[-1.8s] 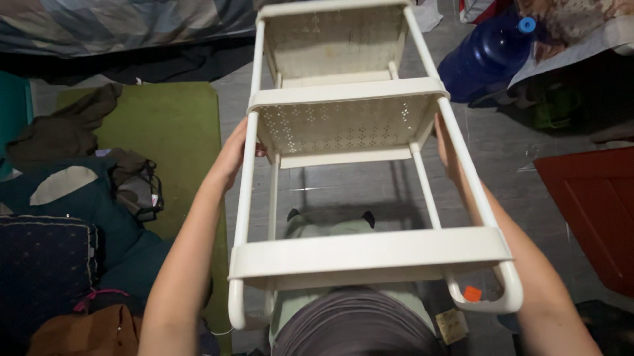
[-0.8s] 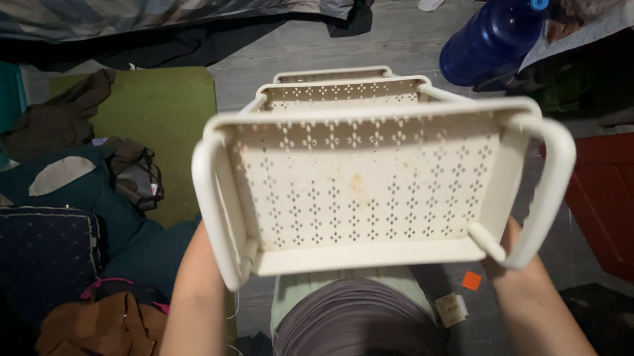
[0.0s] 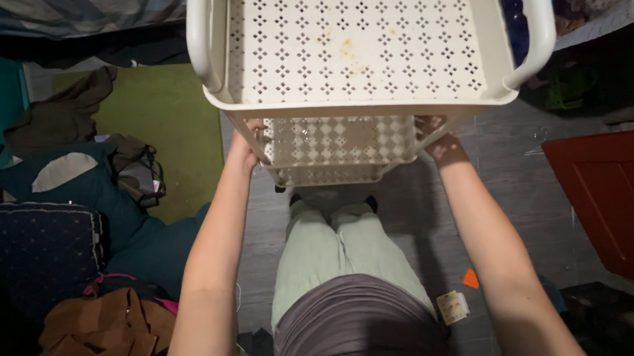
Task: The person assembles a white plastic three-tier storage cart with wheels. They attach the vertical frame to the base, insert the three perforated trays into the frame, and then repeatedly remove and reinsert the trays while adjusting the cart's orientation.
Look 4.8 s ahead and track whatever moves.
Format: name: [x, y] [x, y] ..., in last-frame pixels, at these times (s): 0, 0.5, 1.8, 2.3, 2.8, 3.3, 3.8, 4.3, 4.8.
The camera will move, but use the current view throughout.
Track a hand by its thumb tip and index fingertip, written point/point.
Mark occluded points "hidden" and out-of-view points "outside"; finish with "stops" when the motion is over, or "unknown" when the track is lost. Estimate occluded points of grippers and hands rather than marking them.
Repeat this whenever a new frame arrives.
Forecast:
white plastic three-tier storage cart: [352, 94] [337, 115] [344, 98] [327, 122] [295, 154] [295, 161] [315, 162] [301, 164] [304, 175]
left hand: [264, 126]/[259, 109] [209, 67]/[239, 83] [262, 106]/[268, 109] [305, 134]/[295, 127] [367, 180]/[350, 152] [369, 185]/[354, 158] [357, 194]/[352, 170] [292, 191]/[281, 190] [308, 195]/[291, 190]
right hand: [428, 95]/[409, 110] [473, 64]/[444, 82] [446, 90]/[418, 95] [418, 114]/[419, 118] [379, 127]/[365, 136] [377, 136]/[364, 143] [367, 160]/[362, 156] [409, 159]/[397, 160] [415, 164]/[419, 167]

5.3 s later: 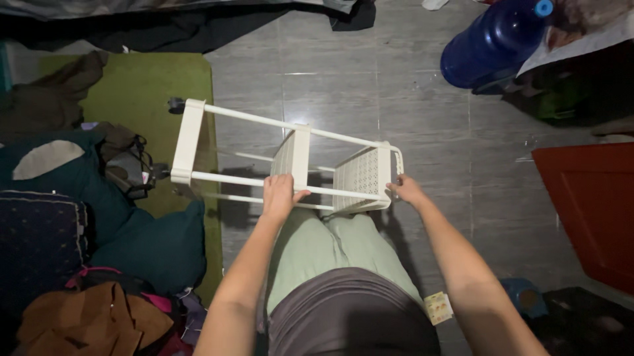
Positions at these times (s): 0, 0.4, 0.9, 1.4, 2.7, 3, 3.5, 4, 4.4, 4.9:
white plastic three-tier storage cart: [295, 161] [300, 150] [297, 148] [289, 157] [302, 154] [304, 149] [305, 142] [306, 138] [311, 136] [300, 147]
left hand: [309, 193]/[291, 183] [319, 185]/[301, 173] [305, 179]/[288, 166] [278, 173]/[264, 163] [313, 176]/[295, 163] [312, 178]/[294, 162] [299, 166]/[286, 171] [310, 176]/[286, 169] [282, 129]/[285, 131] [275, 136]/[282, 136]
right hand: [383, 183]/[396, 175] [385, 185]/[399, 175] [383, 197]/[393, 174] [373, 177]/[384, 158] [388, 172]/[398, 171] [402, 153]/[394, 155] [437, 149]/[410, 156] [433, 150]/[415, 167] [434, 147]/[420, 166] [411, 169]/[406, 171]

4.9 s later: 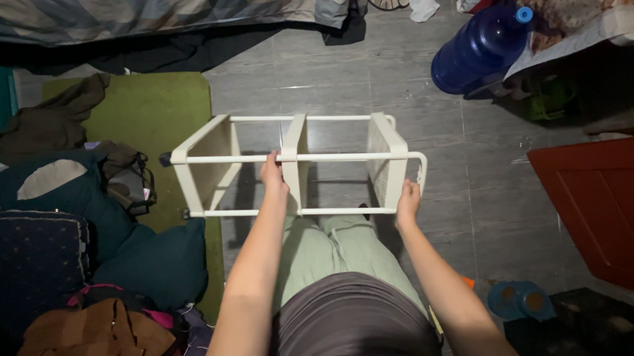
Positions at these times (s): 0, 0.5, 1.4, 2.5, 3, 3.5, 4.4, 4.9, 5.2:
white plastic three-tier storage cart: [297, 163] [291, 169] [300, 175] [287, 144] [293, 157] [301, 159] [348, 143] [357, 145] [368, 149]
left hand: [273, 153]/[280, 153] [275, 171]/[282, 168] [268, 187]/[254, 190] [287, 178]/[273, 173] [285, 190]/[273, 180] [288, 197]/[276, 185] [298, 178]/[296, 173] [312, 165]/[311, 155] [325, 136]/[321, 127]
right hand: [407, 180]/[402, 182] [394, 173]/[404, 164] [391, 180]/[391, 187] [386, 177]/[388, 187] [393, 143]/[390, 148] [410, 140]/[408, 141] [387, 166]/[396, 174] [381, 162]/[391, 168] [362, 166]/[375, 170]

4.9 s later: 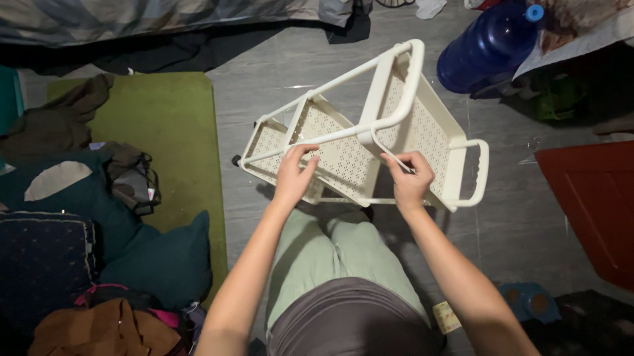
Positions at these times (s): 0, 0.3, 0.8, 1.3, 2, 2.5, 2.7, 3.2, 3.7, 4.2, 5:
white plastic three-tier storage cart: [362, 138] [373, 142] [384, 152] [353, 178] [335, 179] [332, 160] [334, 157] [332, 152] [331, 157] [329, 163] [328, 152]
left hand: [316, 158]/[315, 149] [329, 129]/[325, 120] [356, 153]/[343, 146] [305, 176]/[292, 168] [280, 177]/[277, 185] [278, 164]/[277, 174] [279, 161]/[276, 168] [282, 170]/[271, 168] [279, 192]/[278, 193] [311, 192]/[295, 187] [331, 196]/[322, 198]
right hand: [386, 155]/[396, 162] [367, 160]/[379, 164] [356, 176]/[368, 175] [398, 188]/[401, 182] [385, 178]/[386, 179] [388, 153]/[386, 152] [388, 153]/[387, 155] [384, 158]/[394, 144] [381, 191]/[382, 179] [371, 210]/[373, 212] [331, 217]/[340, 212]

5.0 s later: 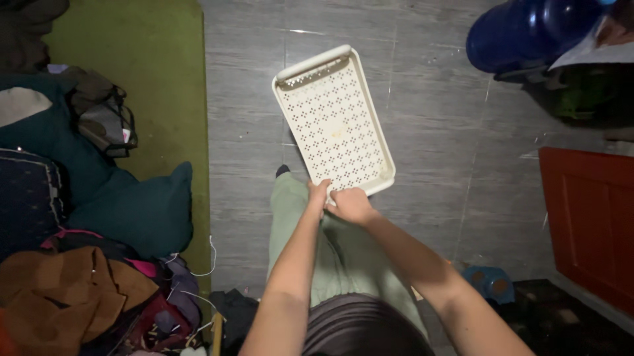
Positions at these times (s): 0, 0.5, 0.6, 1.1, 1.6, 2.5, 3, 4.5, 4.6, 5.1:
white plastic three-tier storage cart: [334, 127] [326, 133] [327, 132] [333, 125] [334, 130] [324, 117] [322, 121] [334, 117] [335, 118] [332, 131]
left hand: [328, 177]/[316, 175] [318, 192]/[323, 185] [319, 194]/[323, 181] [332, 189]/[331, 188] [330, 188]/[336, 187] [285, 177]/[288, 177] [280, 187]/[285, 184] [326, 180]/[332, 179] [328, 182]/[331, 178] [295, 180]/[292, 174]
right hand: [327, 207]/[337, 201] [324, 214]/[337, 208] [321, 213]/[335, 210] [331, 206]/[342, 199] [328, 206]/[337, 198] [329, 167]/[336, 180] [330, 172]/[336, 182] [324, 167]/[325, 182] [325, 168]/[327, 184] [398, 132]/[405, 129]

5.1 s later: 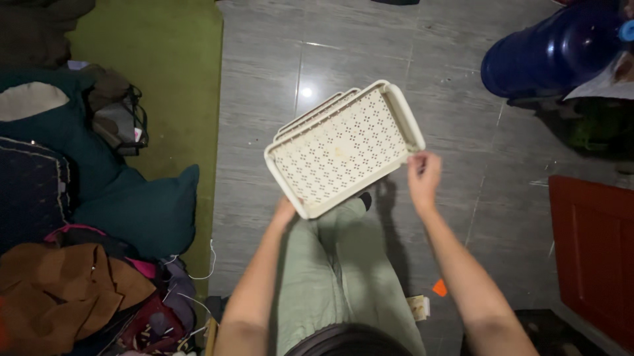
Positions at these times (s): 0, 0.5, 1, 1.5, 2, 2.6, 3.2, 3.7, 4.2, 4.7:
white plastic three-tier storage cart: [343, 149] [324, 134] [315, 142] [302, 147] [297, 153] [295, 141] [296, 154] [302, 156] [301, 152] [345, 151]
left hand: [303, 196]/[300, 190] [255, 166]/[266, 165] [288, 160]/[271, 155] [382, 159]/[376, 169] [372, 173]/[368, 176] [380, 158]/[373, 166] [376, 151]/[377, 157] [381, 162]/[376, 171] [230, 140]/[220, 140] [265, 142]/[279, 162]
right hand: [410, 158]/[418, 156] [402, 154]/[404, 147] [384, 182]/[380, 176] [362, 196]/[361, 177] [355, 187]/[347, 179] [376, 173]/[371, 169] [378, 142]/[366, 141] [384, 154]/[378, 154] [361, 197]/[351, 206] [425, 163]/[405, 181]

